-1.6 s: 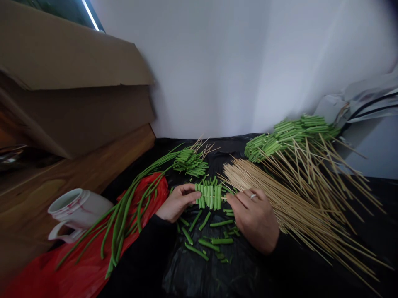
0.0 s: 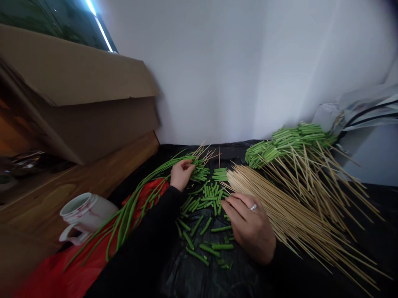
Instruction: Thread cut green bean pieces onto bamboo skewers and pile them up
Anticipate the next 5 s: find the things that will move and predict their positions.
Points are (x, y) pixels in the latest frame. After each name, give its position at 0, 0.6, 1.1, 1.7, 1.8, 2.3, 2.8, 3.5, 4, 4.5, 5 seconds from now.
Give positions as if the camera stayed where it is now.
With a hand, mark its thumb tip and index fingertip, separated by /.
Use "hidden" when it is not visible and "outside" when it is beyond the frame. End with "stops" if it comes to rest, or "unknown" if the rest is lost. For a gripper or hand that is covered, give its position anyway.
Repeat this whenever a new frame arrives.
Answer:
skewer filled with green bean pieces: (220, 175) (220, 175) (220, 175) (220, 175) (220, 175) (223, 173) (208, 163) hidden hidden hidden hidden
left hand: (196, 166)/(194, 162) (163, 169)/(163, 168) (148, 164)/(145, 161) (211, 166)/(212, 166) (216, 165)/(217, 165) (221, 165)/(217, 163) (213, 152)/(210, 153) (205, 178)/(210, 173) (202, 164)/(206, 162) (200, 179)/(208, 165) (207, 175)/(209, 168)
right hand: (232, 213)/(221, 203) (232, 213)/(221, 205) (232, 214)/(220, 206) (231, 214)/(220, 206) (229, 214)/(219, 207) (227, 213)/(219, 205) (226, 216)/(219, 209) stops

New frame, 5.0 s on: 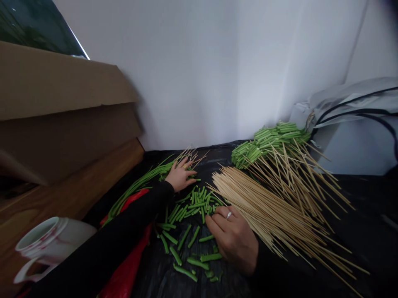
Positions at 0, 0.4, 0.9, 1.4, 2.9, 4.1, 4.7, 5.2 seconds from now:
left hand: (195, 182)/(196, 174) (197, 182)/(197, 181) (199, 185)/(200, 184) (195, 194)/(196, 194) (191, 193)/(192, 194) (187, 191)/(191, 188) (198, 211)/(195, 208) (194, 196)/(193, 196)
right hand: (212, 226)/(204, 221) (227, 205)/(222, 205) (237, 202)/(237, 205) (259, 186)/(259, 191) (263, 187)/(263, 188) (232, 198)/(229, 201) (230, 202)/(225, 200) (227, 206)/(222, 203)

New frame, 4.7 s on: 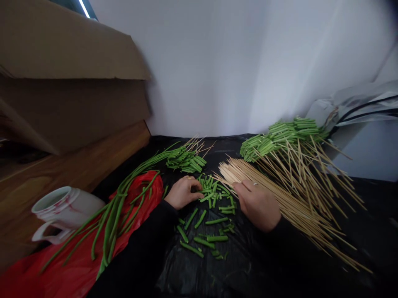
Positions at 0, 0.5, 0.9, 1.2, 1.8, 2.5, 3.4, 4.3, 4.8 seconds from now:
cut green bean piece: hidden (202, 176) (202, 178) (203, 178) (205, 187) hidden hidden hidden hidden
left hand: (204, 196)/(201, 193) (203, 181)/(201, 181) (202, 180)/(203, 179) (203, 181)/(202, 180) (207, 190)/(203, 186) (202, 180)/(201, 181) (188, 182)/(187, 182) (200, 181)/(202, 178) (203, 184)/(201, 181)
right hand: (238, 190)/(233, 188) (236, 193)/(230, 190) (234, 196)/(227, 186) (235, 196)/(227, 186) (241, 189)/(237, 187) (235, 197)/(226, 187) stops

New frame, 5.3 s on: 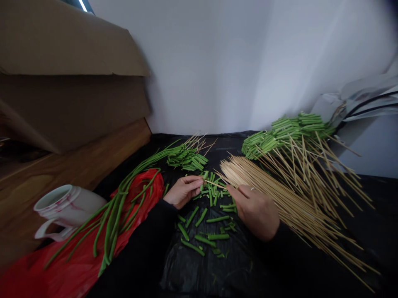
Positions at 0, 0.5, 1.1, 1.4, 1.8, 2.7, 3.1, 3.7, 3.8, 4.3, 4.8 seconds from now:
bamboo skewer: (224, 188) (223, 190) (222, 193) (222, 191) (224, 192) (222, 194) (220, 195) (233, 182) (234, 181) (231, 182) (226, 187)
cut green bean piece: (204, 179) (204, 181) (205, 185) (206, 183) (207, 183) (212, 191) (218, 195) (233, 182) (235, 181) (232, 182) (228, 187)
left hand: (204, 182)/(204, 179) (205, 184)/(203, 182) (207, 188)/(204, 185) (207, 185)/(204, 183) (208, 186)/(206, 186) (214, 191)/(211, 190) (221, 197)/(220, 196) (210, 172)/(207, 175) (215, 174)/(209, 177) (210, 176)/(207, 176) (206, 179)/(208, 175)
right hand: (235, 195)/(228, 187) (235, 197)/(227, 191) (233, 202)/(226, 196) (235, 199)/(226, 192) (235, 199)/(227, 192) (233, 202)/(227, 203) (229, 200)/(224, 203) (243, 186)/(238, 184) (243, 186)/(239, 185) (242, 188)/(236, 184) (236, 194)/(231, 189)

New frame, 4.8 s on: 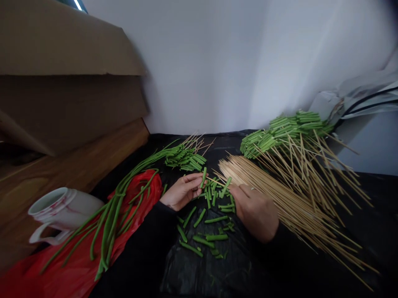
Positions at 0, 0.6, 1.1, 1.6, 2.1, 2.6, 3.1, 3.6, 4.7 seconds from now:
bamboo skewer: (225, 187) (223, 189) (223, 188) (223, 188) (223, 188) (225, 187) (231, 183) (230, 183) (224, 187)
cut green bean piece: (226, 187) (223, 190) (224, 190) (224, 190) (224, 190) (226, 188) (233, 182) (231, 183) (225, 188)
left hand: (204, 180)/(206, 176) (202, 177)/(202, 175) (203, 179)/(204, 176) (203, 181)/(202, 177) (203, 179)/(203, 176) (207, 186)/(207, 176) (222, 200)/(221, 199) (218, 201)/(212, 199) (204, 180)/(204, 175)
right hand: (235, 194)/(229, 189) (234, 196)/(227, 191) (235, 197)/(228, 195) (233, 197)/(228, 194) (233, 197)/(228, 194) (234, 195)/(230, 193) (241, 186)/(237, 183) (241, 190)/(235, 184) (235, 195)/(229, 191)

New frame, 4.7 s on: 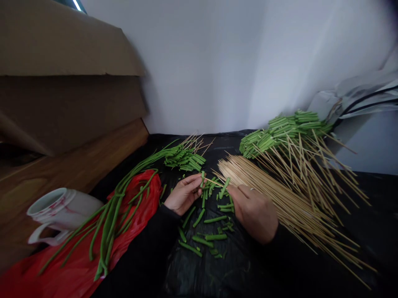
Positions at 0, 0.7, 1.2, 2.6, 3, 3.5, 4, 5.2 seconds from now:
cut green bean piece: (202, 180) (201, 180) (202, 183) (218, 192) (218, 190) (219, 189) (220, 188) (218, 193)
left hand: (204, 180)/(203, 175) (202, 179)/(201, 176) (204, 181)/(203, 179) (218, 194)/(216, 192) (215, 193)/(212, 193) (203, 220)/(199, 216) (201, 182)/(200, 179) (202, 184)/(200, 181)
right hand: (234, 194)/(229, 191) (232, 195)/(228, 191) (234, 196)/(227, 193) (230, 200)/(226, 202) (232, 197)/(226, 193) (233, 195)/(228, 191) (234, 195)/(226, 189) (231, 199)/(225, 197)

